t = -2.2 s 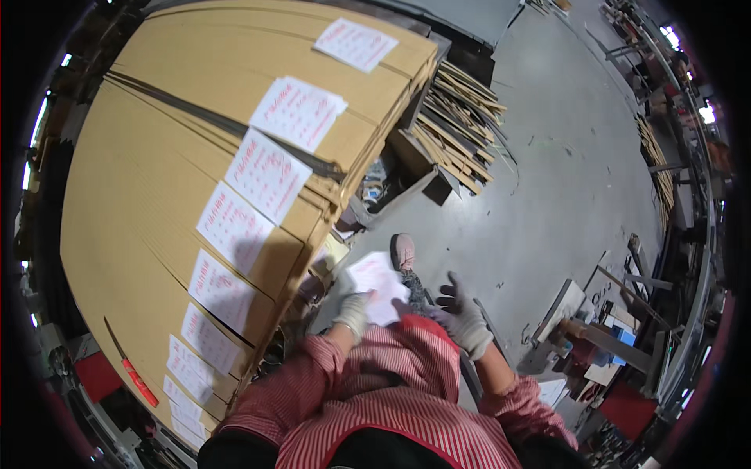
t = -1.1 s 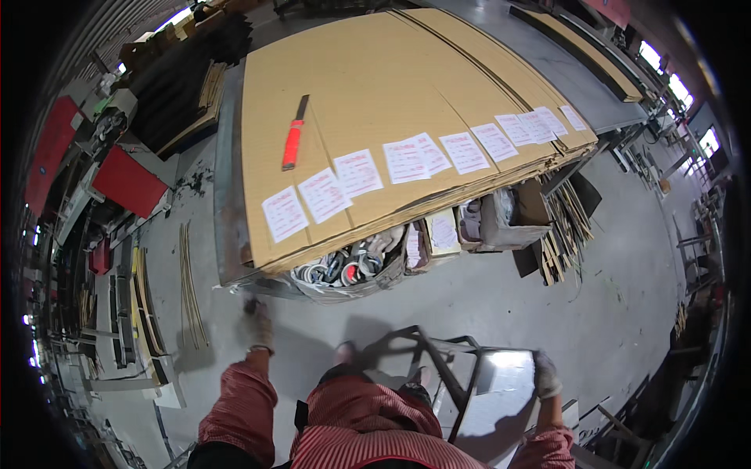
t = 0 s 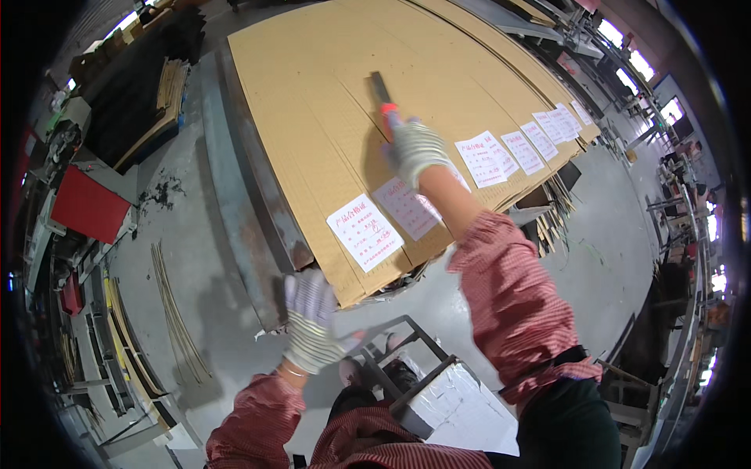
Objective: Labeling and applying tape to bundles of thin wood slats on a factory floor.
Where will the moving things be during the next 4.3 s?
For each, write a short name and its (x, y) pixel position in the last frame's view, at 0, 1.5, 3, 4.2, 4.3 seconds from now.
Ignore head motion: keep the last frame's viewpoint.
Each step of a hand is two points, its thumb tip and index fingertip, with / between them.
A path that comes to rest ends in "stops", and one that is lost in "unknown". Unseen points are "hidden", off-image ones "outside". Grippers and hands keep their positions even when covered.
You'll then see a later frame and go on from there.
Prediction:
red-handled knife: (388, 110) (431, 127) stops
bundle of wood slats: (311, 152) (314, 163) (365, 243) stops
white label with red print: (365, 232) (365, 257) (409, 310) stops
left hand: (348, 309)/(319, 268) (369, 262)/(354, 248) (342, 405)/(338, 391) (347, 415)/(344, 406) (350, 412)/(347, 405)
right hand: (386, 145)/(393, 126) (404, 298)/(391, 297) (356, 421)/(352, 408) (386, 453)/(379, 426) (389, 454)/(380, 422)

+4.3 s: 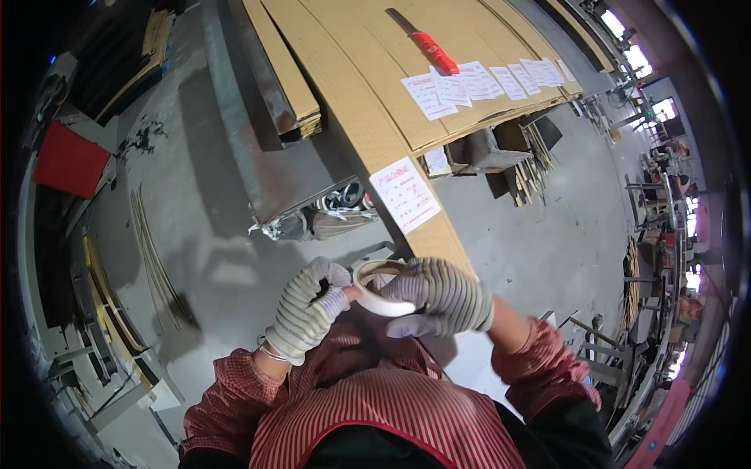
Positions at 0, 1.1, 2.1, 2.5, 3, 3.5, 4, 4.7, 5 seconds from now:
roll of white tape: (385, 287) (431, 207) (431, 186) (382, 194) (343, 201) (429, 197) hidden hidden hidden
bundle of wood slats: (366, 129) (366, 129) (366, 129) (366, 129) (389, 175) (394, 159) (419, 235) (409, 232) (404, 212)
left hand: (348, 292)/(344, 284) (416, 218)/(410, 196) (381, 204)/(371, 206) (372, 225)/(366, 227) (361, 201)/(360, 203) (423, 207)/(397, 167) (398, 212)/(377, 208) (366, 206)/(367, 207) (346, 219)/(343, 223)
right hand: (393, 335)/(382, 296) (448, 205)/(473, 148) (436, 217)/(404, 177) (430, 197)/(399, 207) (395, 225)/(409, 166) (420, 199)/(419, 193) (410, 215)/(416, 207) (406, 198)/(391, 201) (394, 217)/(407, 164)

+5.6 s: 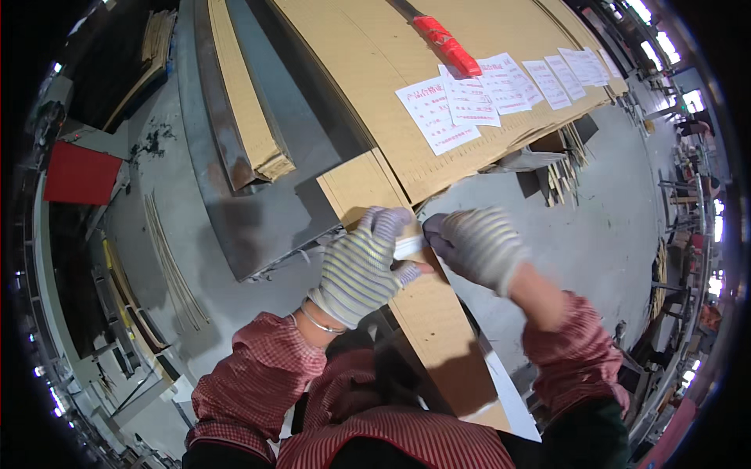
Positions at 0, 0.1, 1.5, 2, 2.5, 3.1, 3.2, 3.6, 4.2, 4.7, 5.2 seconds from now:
metal bench with white top: (469, 375) (469, 375) (464, 335) (527, 338) stops
roll of white tape: (437, 234) hidden hidden (478, 216) (510, 208) (544, 228) (514, 259) (493, 248) (473, 237) (477, 206) (538, 221)
bundle of wood slats: (417, 287) (281, 75) stops
bundle of wood slats: (378, 94) (378, 94) (378, 94) (370, 48) (377, 94) (397, 125) (409, 118) (409, 118) (423, 125) (399, 142) (449, 221)
white label with red print: (435, 116) (435, 116) (435, 116) (405, 120) (421, 175) (449, 228) (458, 211) (458, 211) (458, 211) (461, 227) (566, 402)
left hand: (418, 260)/(409, 214) (393, 196)/(393, 161) (390, 224)/(412, 185) (395, 127)/(368, 117) (431, 180)/(409, 168) (449, 248)/(408, 220) (461, 274)/(431, 239) (411, 249)/(412, 247) (433, 250)/(433, 229) (457, 235)/(434, 218) (435, 254)/(412, 226)
right hand: (443, 244)/(444, 236) (440, 257)/(444, 254) (477, 272)/(469, 283) (469, 206)/(460, 200) (470, 214)/(466, 204) (551, 273)/(515, 232) (571, 336)/(490, 267) (471, 226)/(446, 231) (487, 276)/(495, 200) (469, 232)/(465, 214) (511, 265)/(493, 215)

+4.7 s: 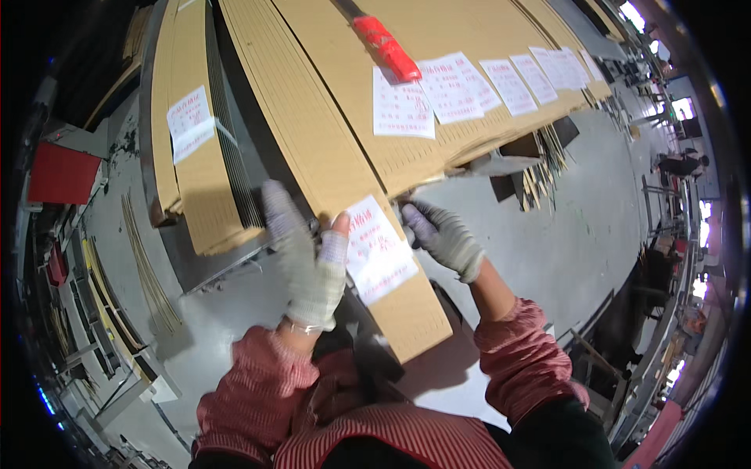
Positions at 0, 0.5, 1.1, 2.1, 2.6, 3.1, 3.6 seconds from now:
roll of white tape: (413, 220) (458, 245) hidden (415, 224) (428, 264) (411, 219) (301, 261)
bundle of wood slats: (323, 158) (360, 245) (355, 220) (355, 220) (387, 282) (381, 266) (378, 256)
white label with red print: (375, 250) (486, 441) hidden hidden hidden hidden hidden
left hand: (376, 256)/(357, 237) (353, 276)/(330, 247) (338, 264)/(343, 259) (388, 262)/(336, 211) (353, 279)/(336, 256) (330, 262)/(327, 259) (311, 264)/(317, 257)
right hand: (403, 248)/(402, 228) (414, 298)/(410, 237) (397, 244)/(375, 229) (402, 233)/(401, 227) (407, 279)/(418, 236) (403, 232)/(392, 227) (360, 284)/(381, 210)

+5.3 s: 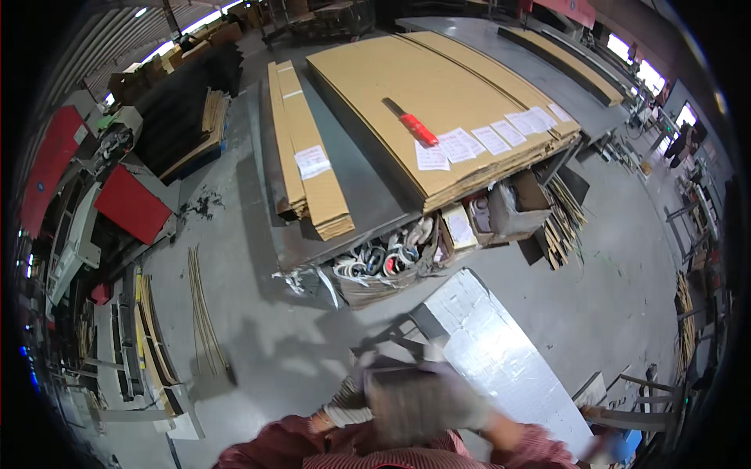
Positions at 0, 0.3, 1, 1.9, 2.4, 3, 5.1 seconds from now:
metal bench with white top: (493, 352) (493, 352) (493, 352) (490, 307) (496, 288) (487, 299) (513, 268)
red-handled knife: hidden hidden hidden (414, 96) (231, 169) hidden hidden
bundle of wood slats: (399, 399) (358, 393) (261, 245) (296, 142) stops
white label with red print: hidden hidden (349, 314) (298, 149) stops
left hand: (391, 407)/(385, 356) (340, 389)/(330, 369) (270, 273)/(285, 263) (411, 132)/(389, 121) (227, 180)/(215, 172) (408, 238)/(389, 226) (426, 248)/(431, 257)
right hand: (445, 394)/(433, 369) (354, 397)/(348, 366) (438, 308)/(440, 276) (505, 256)/(504, 268) (495, 239)/(498, 229) (493, 243)/(487, 253) (463, 225)/(445, 235)

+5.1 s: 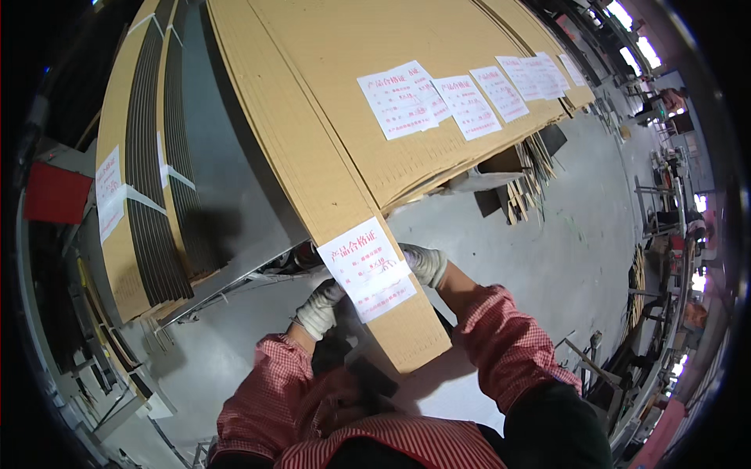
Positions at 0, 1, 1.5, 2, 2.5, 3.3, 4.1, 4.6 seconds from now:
roll of white tape: hidden (421, 246) (434, 275) (481, 184) (456, 230) (418, 239) (395, 257) (415, 238)
bundle of wood slats: (307, 164) (307, 164) (356, 245) (356, 234) (356, 234) (356, 234) (350, 233) (353, 227)
white label with red print: (366, 269) (366, 269) (489, 441) hidden hidden hidden hidden (497, 428)
left hand: (340, 278)/(350, 280) (391, 258)/(338, 194) (367, 279)/(332, 255) (320, 294)/(311, 269) (339, 271)/(303, 246) (337, 280)/(329, 284) (385, 272)/(376, 252) (373, 258)/(302, 205)
right hand: (393, 268)/(368, 266) (412, 251)/(409, 247) (402, 312)/(414, 261) (467, 208)/(468, 176) (432, 256)/(440, 211) (403, 256)/(392, 243) (371, 304)/(399, 228) (405, 234)/(399, 227)

